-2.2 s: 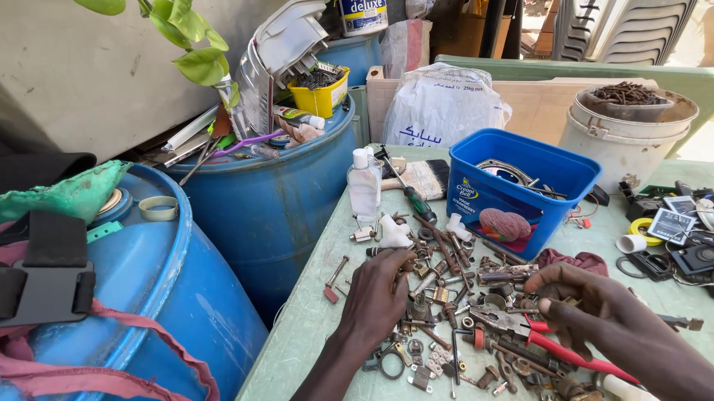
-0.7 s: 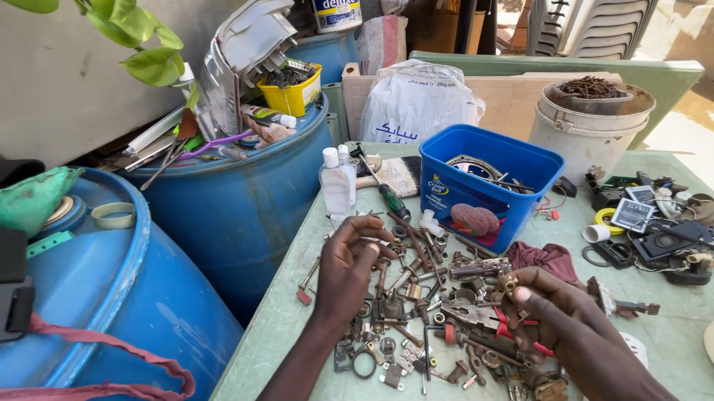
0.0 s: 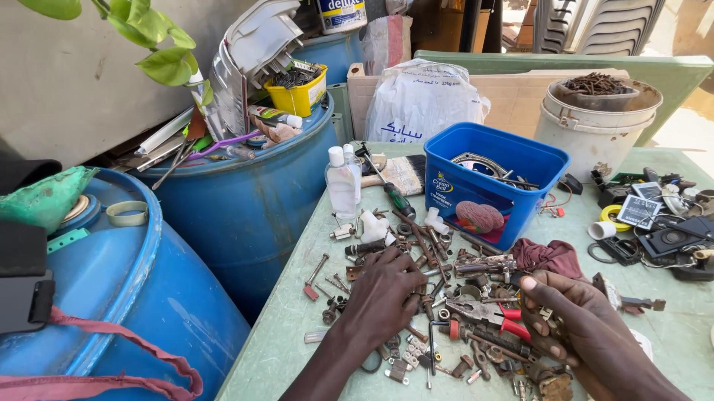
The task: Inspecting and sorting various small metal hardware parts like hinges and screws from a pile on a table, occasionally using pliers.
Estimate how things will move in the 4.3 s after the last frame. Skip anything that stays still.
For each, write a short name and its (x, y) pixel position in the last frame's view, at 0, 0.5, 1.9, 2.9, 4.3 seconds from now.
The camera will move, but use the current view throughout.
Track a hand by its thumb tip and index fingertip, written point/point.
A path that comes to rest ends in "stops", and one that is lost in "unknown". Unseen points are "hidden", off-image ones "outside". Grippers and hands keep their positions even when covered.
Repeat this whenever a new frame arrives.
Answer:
left hand: (416, 300)/(425, 283) (438, 280)/(442, 260) (397, 240)/(407, 222) (443, 325)/(449, 308) (456, 317)/(447, 339)
right hand: (520, 281)/(530, 308) (513, 288)/(505, 303) outside/(686, 259) (517, 329)/(504, 308) (511, 333)/(500, 300)

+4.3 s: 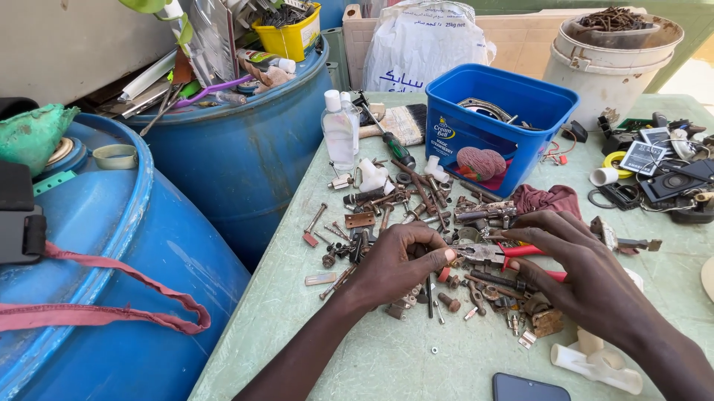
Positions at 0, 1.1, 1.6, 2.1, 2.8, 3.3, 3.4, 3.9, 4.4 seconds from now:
small brass nut: hidden (482, 253) (483, 255) (477, 254) (504, 256) (500, 258) (499, 258) (501, 253) (494, 255)
left hand: (457, 252)/(447, 274) (474, 255)/(478, 252) (477, 257)/(483, 253) (472, 250)/(473, 261) (374, 251)/(376, 234) (393, 232)/(386, 234) (392, 231)/(377, 237) (376, 263)/(375, 254) (366, 235)/(361, 252)
right hand: (510, 269)/(500, 238) (486, 268)/(479, 243) (488, 269)/(483, 248) (480, 268)/(476, 249) (502, 257)/(481, 243) (487, 267)/(471, 249) (483, 267)/(467, 251) (488, 263)/(473, 244) (485, 279)/(465, 254)

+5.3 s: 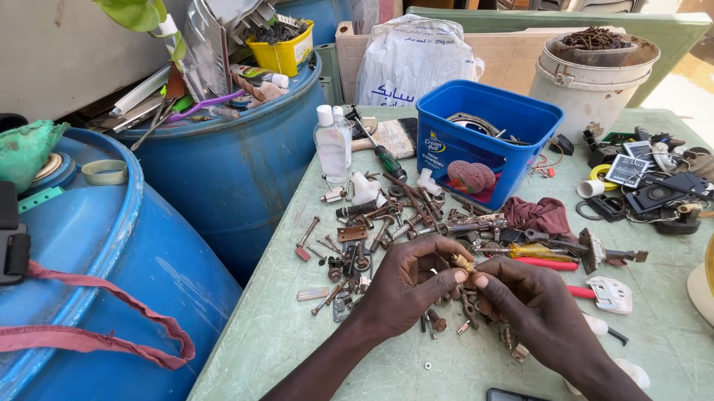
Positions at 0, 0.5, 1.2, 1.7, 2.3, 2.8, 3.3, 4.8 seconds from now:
brass valve fitting with stem: (463, 264) (458, 262) (464, 268) (466, 272) (456, 276) (461, 276) (471, 264) (477, 261)
small brass nut: (472, 273) (469, 272) (471, 276) (472, 276) (463, 272) (456, 269) (443, 254) (454, 264)
left hand: (464, 272)/(472, 260) (462, 268)/(465, 265) (465, 274)/(483, 258) (465, 276)/(472, 268) (451, 256)/(433, 291) (456, 259)/(476, 262) (440, 246)/(454, 269) (464, 272)/(460, 264)
right hand: (475, 280)/(461, 292) (468, 281)/(457, 292) (475, 283)/(463, 310) (478, 280)/(483, 330) (464, 285)/(474, 318) (480, 268)/(464, 309) (483, 275)/(476, 267) (488, 268)/(478, 264)

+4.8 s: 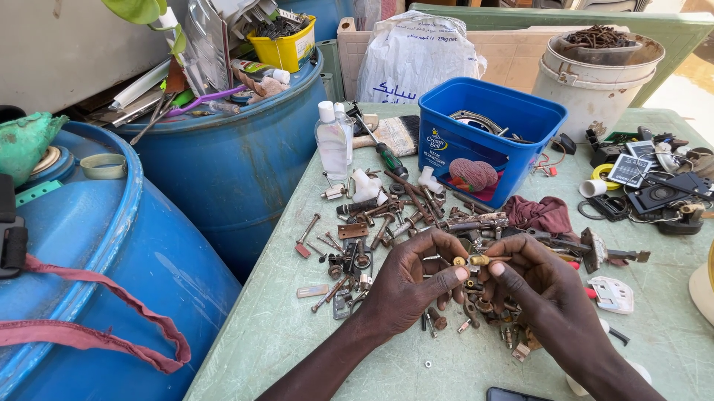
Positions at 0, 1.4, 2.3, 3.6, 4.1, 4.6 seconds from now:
brass valve fitting with stem: (481, 260) (471, 260) (469, 267) (469, 269) (472, 273) (483, 252)
left hand: (468, 270)/(464, 262) (452, 256)/(473, 248) (463, 270)/(477, 260) (463, 265)/(474, 262) (466, 270)/(468, 272) (459, 260)/(472, 259)
right hand: (492, 266)/(482, 263) (486, 273)/(480, 264) (485, 277)/(477, 278) (480, 281)/(477, 273) (482, 281)/(482, 290) (497, 265)/(497, 282)

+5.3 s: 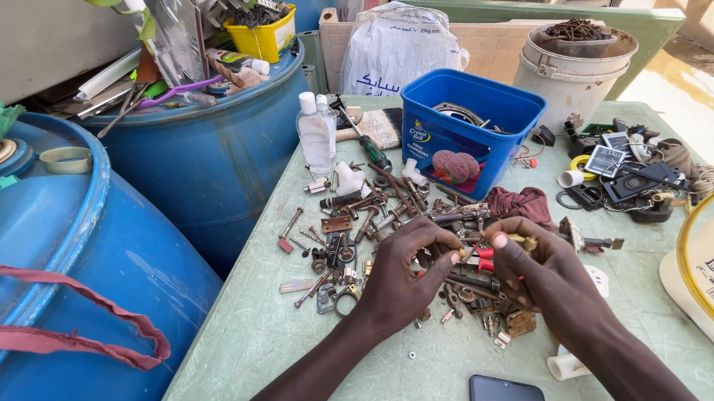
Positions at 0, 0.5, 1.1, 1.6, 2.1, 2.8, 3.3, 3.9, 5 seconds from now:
rusty metal roller bracket: (520, 323) (520, 323) (520, 323) (535, 299) (518, 301) (477, 278) (468, 275) (477, 282) (460, 272)
round metal roller wheel: hidden (514, 308) (514, 308) (514, 308) (514, 308) (514, 308) (523, 348) (490, 276) (479, 272)
left hand: (456, 254)/(464, 250) (486, 318)/(497, 299) (504, 324)/(516, 303) (499, 313)/(512, 280) (500, 299)/(507, 292) (469, 275)/(475, 263) (455, 269)/(470, 261) (489, 286)/(493, 278) (475, 275)/(470, 277)
right hand: (491, 239)/(482, 243) (681, 163)/(682, 162) (562, 294)/(553, 289) (542, 296)/(547, 307) (512, 291)/(517, 297) (561, 376)/(526, 356) (519, 343)/(503, 354) (495, 283)/(481, 274) (478, 281)/(475, 277)

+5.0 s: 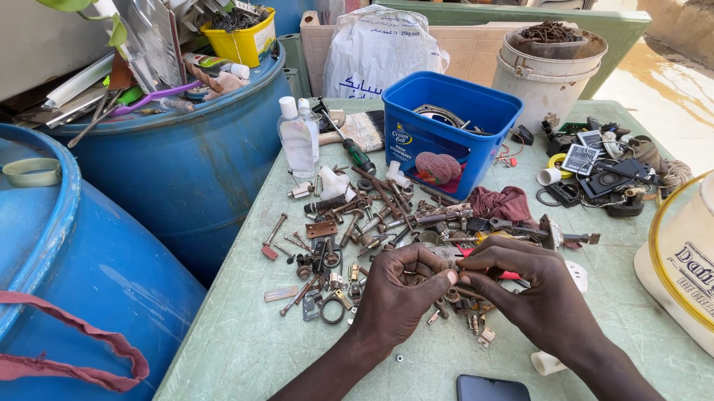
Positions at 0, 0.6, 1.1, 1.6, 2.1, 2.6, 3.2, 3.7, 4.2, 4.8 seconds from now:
rusty metal roller bracket: (442, 271) (447, 265) (447, 264) (446, 268) (451, 275) (453, 274) (456, 283) (455, 284) (421, 270) (422, 267)
left hand: (456, 274)/(451, 275) (451, 271)/(453, 264) (451, 271)/(449, 269) (454, 274)/(450, 273) (457, 275)/(465, 262) (446, 265)/(460, 259) (466, 276)/(460, 275) (458, 275)/(457, 277) (427, 240)/(436, 253) (413, 270)/(433, 247)
right hand: (459, 279)/(456, 275) (478, 268)/(478, 266) (480, 261)/(489, 266) (456, 280)/(458, 267) (461, 278)/(454, 263) (469, 273)/(453, 250) (471, 281)/(452, 269) (458, 291)/(448, 268) (542, 170)/(517, 178) (465, 110)/(474, 92)

